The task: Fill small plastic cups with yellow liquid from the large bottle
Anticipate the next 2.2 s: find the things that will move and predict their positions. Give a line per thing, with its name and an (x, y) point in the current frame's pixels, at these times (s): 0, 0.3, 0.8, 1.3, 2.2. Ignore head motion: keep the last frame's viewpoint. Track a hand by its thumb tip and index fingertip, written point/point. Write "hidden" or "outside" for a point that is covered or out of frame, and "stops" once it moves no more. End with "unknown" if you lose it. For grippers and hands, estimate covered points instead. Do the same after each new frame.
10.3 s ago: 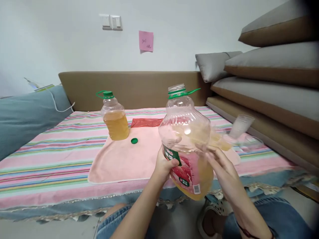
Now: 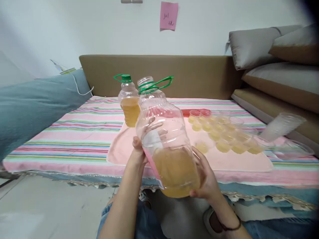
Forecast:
large open bottle with pink label: (164, 141) (135, 130) (125, 125) (127, 123) (127, 123)
left hand: (134, 136)/(155, 120) (105, 132)/(128, 119) (102, 124)/(113, 118) (109, 124)/(102, 121) (204, 147)/(201, 146)
right hand: (192, 195)/(192, 148) (150, 175)/(160, 136) (133, 159)/(145, 128) (158, 149)/(164, 125) (216, 149)/(212, 146)

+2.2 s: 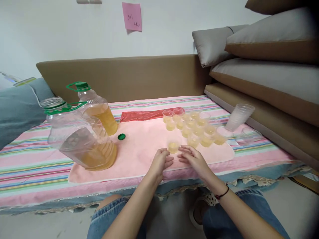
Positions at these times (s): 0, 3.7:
left hand: (170, 151)/(169, 150) (198, 174)/(190, 167)
right hand: (181, 151)/(181, 148) (310, 128)/outside

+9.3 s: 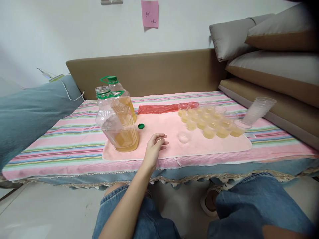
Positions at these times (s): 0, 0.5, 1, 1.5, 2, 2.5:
large open bottle with pink label: (117, 123) (117, 123) (117, 123) (121, 128) (147, 124) (194, 150)
left hand: (165, 139)/(165, 136) (148, 135)/(147, 132) (95, 139)/(88, 137) (100, 135)/(105, 132) (120, 130)/(129, 124) (172, 163)/(188, 140)

